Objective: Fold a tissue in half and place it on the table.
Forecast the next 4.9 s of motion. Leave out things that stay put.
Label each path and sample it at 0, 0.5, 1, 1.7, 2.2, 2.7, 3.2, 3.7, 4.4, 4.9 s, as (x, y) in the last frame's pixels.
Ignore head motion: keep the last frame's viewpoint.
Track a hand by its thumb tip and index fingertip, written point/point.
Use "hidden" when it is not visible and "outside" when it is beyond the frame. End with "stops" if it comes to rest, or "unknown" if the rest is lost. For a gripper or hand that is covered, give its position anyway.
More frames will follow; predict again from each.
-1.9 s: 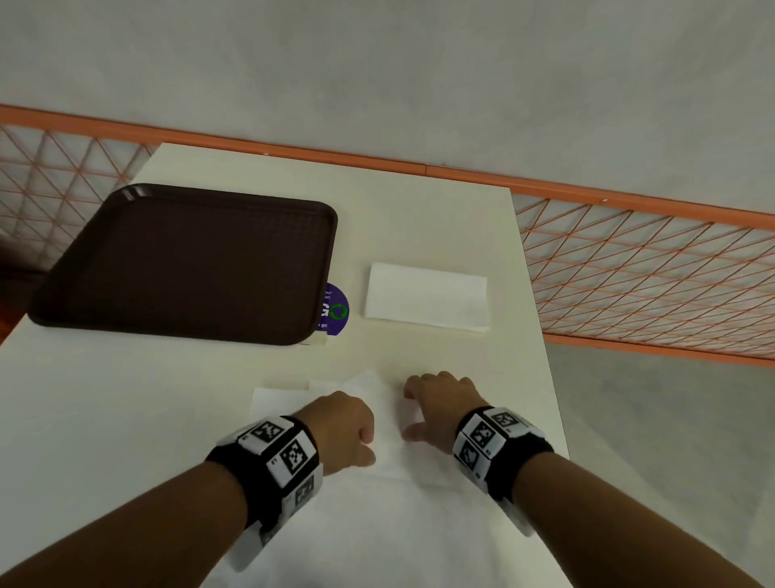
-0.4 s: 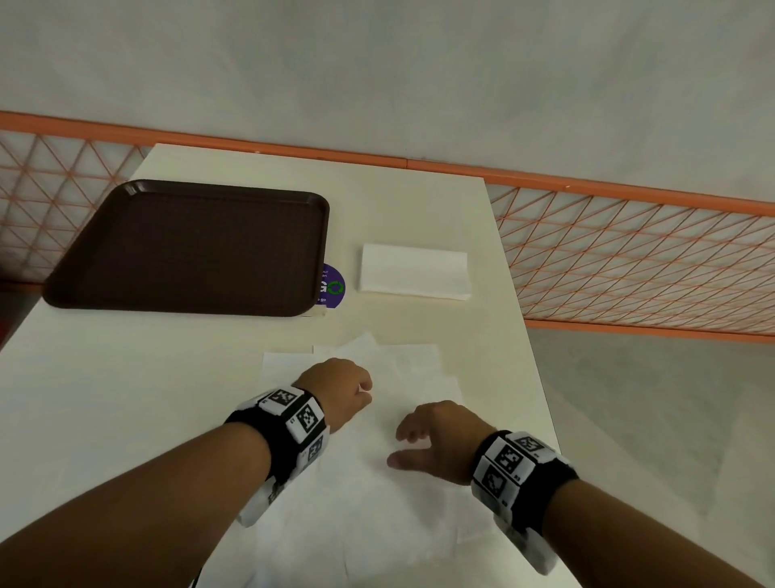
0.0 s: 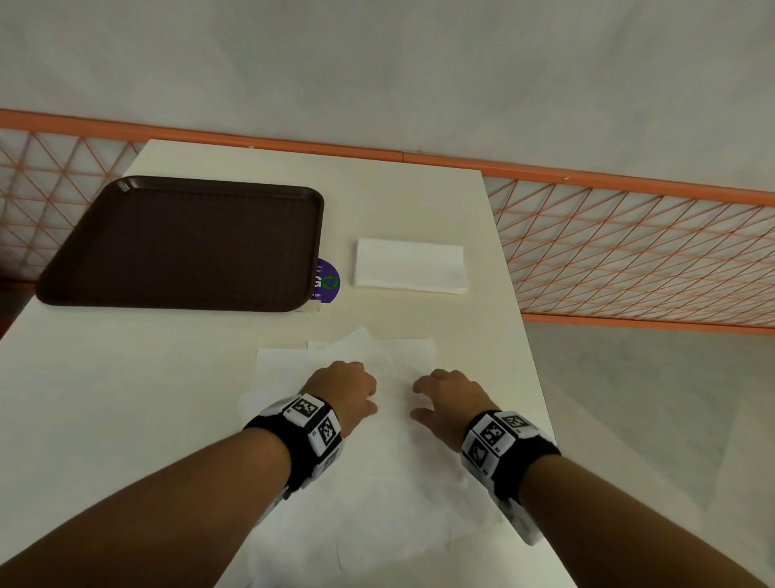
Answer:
white tissue: (385, 422) (393, 425) (396, 414) (389, 394) (409, 308) (414, 263) stops
white tissue: hidden hidden hidden hidden (376, 444) (376, 444) (376, 444) (376, 444) (360, 447) (372, 454)
left hand: (378, 398)/(369, 388) (385, 404)/(386, 385) (355, 380)/(353, 376) (336, 363)/(329, 363) (356, 276)/(353, 282) (366, 234)/(359, 239) (361, 236)/(354, 243) (371, 247)/(349, 262) (353, 359)/(347, 350) (356, 369)/(355, 369)
right hand: (410, 406)/(411, 384) (409, 408)/(411, 402) (441, 389)/(439, 392) (449, 379)/(451, 387) (462, 288)/(465, 292) (459, 245)/(463, 249) (454, 248)/(461, 252) (451, 255)/(464, 264) (380, 394)/(387, 366) (384, 388)/(386, 382)

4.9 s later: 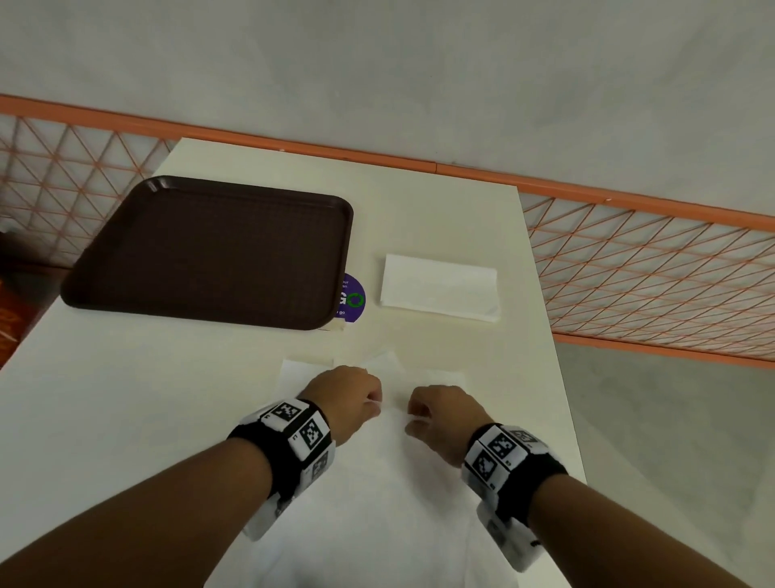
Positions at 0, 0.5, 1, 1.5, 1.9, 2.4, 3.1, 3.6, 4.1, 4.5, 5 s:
white tissue: (385, 479) (391, 465) (388, 462) (401, 466) (402, 469) (404, 457) (400, 450) (402, 449) (402, 448) (429, 370) (444, 289)
left hand: (380, 401)/(378, 399) (379, 372)/(381, 372) (384, 427)/(379, 421) (392, 438)/(388, 423) (392, 442)/(387, 433) (391, 433)/(387, 426) (397, 448)/(396, 401) (381, 432)/(369, 412) (361, 423)/(355, 414) (381, 330)/(376, 332) (394, 253)/(387, 254)
right hand: (408, 423)/(410, 416) (436, 396)/(431, 394) (402, 507)/(405, 482) (422, 460)/(430, 438) (422, 470)/(431, 461) (437, 438)/(436, 425) (418, 454)/(418, 406) (430, 444)/(442, 419) (451, 424)/(458, 426) (480, 353)/(484, 356) (496, 274)/(500, 275)

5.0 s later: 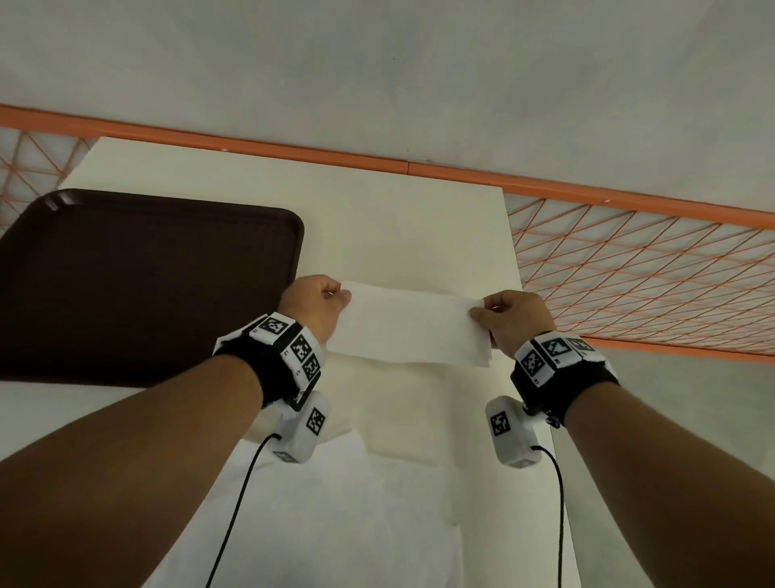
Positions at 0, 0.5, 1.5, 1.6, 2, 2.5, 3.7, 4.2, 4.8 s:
white tissue: (309, 515) (309, 515) (309, 515) (309, 515) (335, 512) (336, 515) (343, 516) (359, 483) (360, 483)
left hand: (346, 288)/(340, 287) (345, 284)/(331, 300) (336, 413)/(316, 408) (321, 467)/(310, 445) (309, 486)/(305, 447) (303, 484)/(285, 469) (303, 549)/(301, 511) (322, 497)/(328, 455) (326, 502)/(330, 489)
right hand: (472, 310)/(477, 312) (467, 298)/(482, 304) (390, 452)/(406, 455) (361, 512)/(386, 501) (363, 504)/(391, 473) (357, 495)/(375, 469) (359, 539)/(347, 526) (363, 519)/(372, 483) (371, 517)/(373, 509)

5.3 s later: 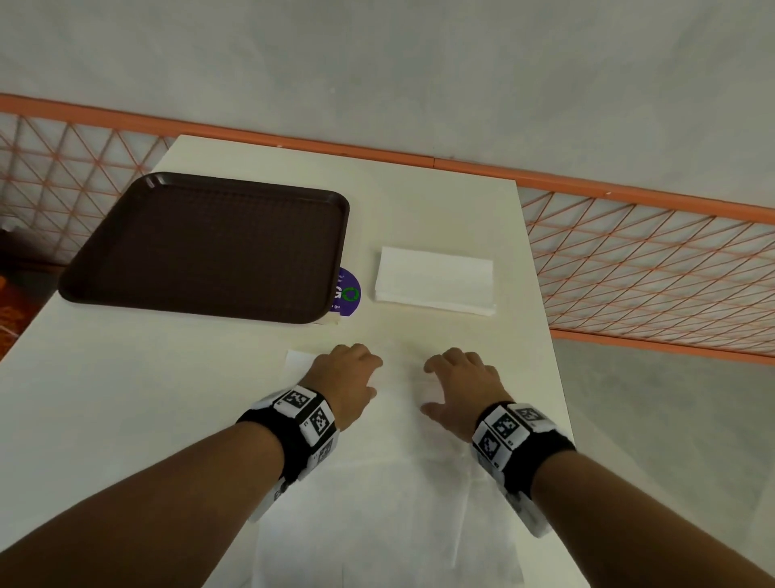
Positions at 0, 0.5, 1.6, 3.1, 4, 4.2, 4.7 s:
white tissue: (397, 415) (397, 419) (405, 420) (438, 273) (437, 278) stops
left hand: (377, 382)/(382, 357) (380, 429)/(378, 382) (382, 406)/(383, 373) (391, 247)/(375, 254) (402, 255)/(374, 278) (390, 260)/(360, 267) (363, 374)/(352, 372)
right hand: (422, 401)/(425, 367) (403, 444)/(414, 389) (428, 407)/(433, 396) (484, 260)/(491, 266) (480, 272)/(500, 292) (492, 269)/(509, 281) (402, 398)/(426, 388)

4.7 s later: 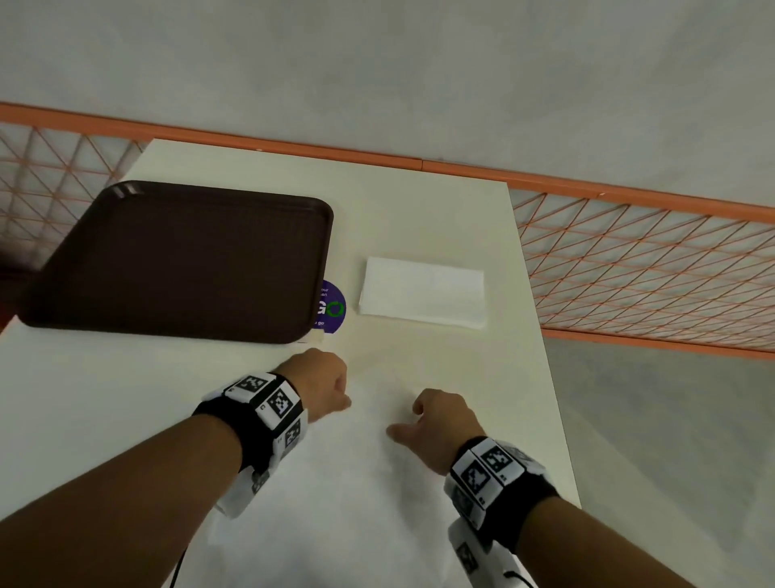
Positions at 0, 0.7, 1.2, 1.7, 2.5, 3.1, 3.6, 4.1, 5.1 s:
white tissue: (327, 485) (349, 479) (370, 474) (380, 469) (392, 438) (393, 429) (410, 367) (427, 296) (422, 292)
left hand: (348, 398)/(337, 396) (322, 429)/(329, 414) (338, 385)/(342, 373) (368, 394)/(374, 390) (377, 422)/(374, 394) (360, 408)/(358, 401) (362, 328)/(359, 333) (381, 260)/(367, 273) (382, 269)/(354, 266)
right hand: (390, 424)/(416, 409) (369, 438)/(376, 431) (429, 425)/(425, 392) (452, 414)/(444, 413) (414, 427)/(420, 397) (445, 414)/(451, 418) (470, 341)/(471, 347) (475, 270)/(480, 275) (467, 287)/(494, 283)

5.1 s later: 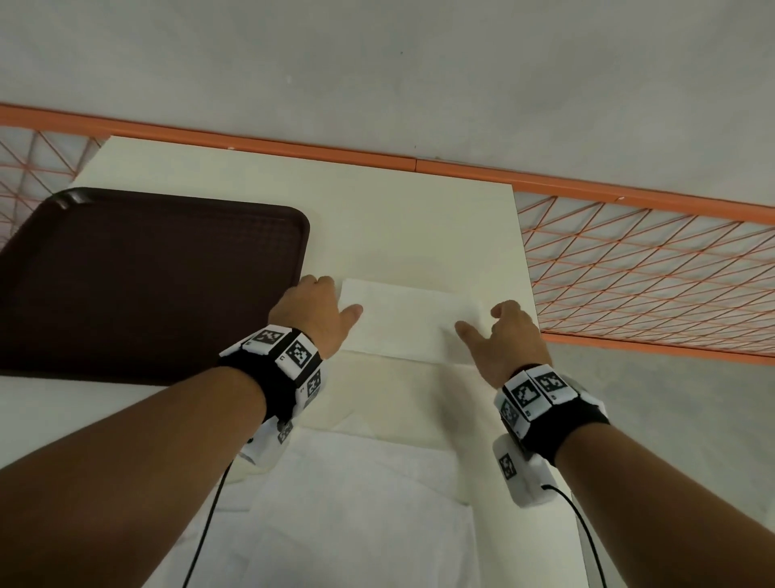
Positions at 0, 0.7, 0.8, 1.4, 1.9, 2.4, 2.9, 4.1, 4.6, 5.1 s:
white tissue: (357, 515) (357, 515) (344, 506) (363, 488) (356, 481) (372, 477) (378, 484) (382, 458) (386, 468) (391, 467)
left hand: (359, 301)/(328, 294) (315, 459)/(307, 451) (309, 463)/(305, 447) (331, 447)/(340, 429) (320, 518)/(291, 538) (335, 540)/(343, 483) (341, 548)/(340, 515) (331, 495)/(331, 461) (343, 568)/(322, 468) (364, 539)/(342, 468)
right hand: (459, 321)/(492, 314) (375, 519)/(392, 459) (379, 496)/(394, 451) (387, 481)/(396, 478) outside/(366, 573) (371, 558)/(387, 493) (388, 551)/(392, 534) (406, 507)/(406, 451) (419, 549)/(442, 508) (411, 531)/(431, 486)

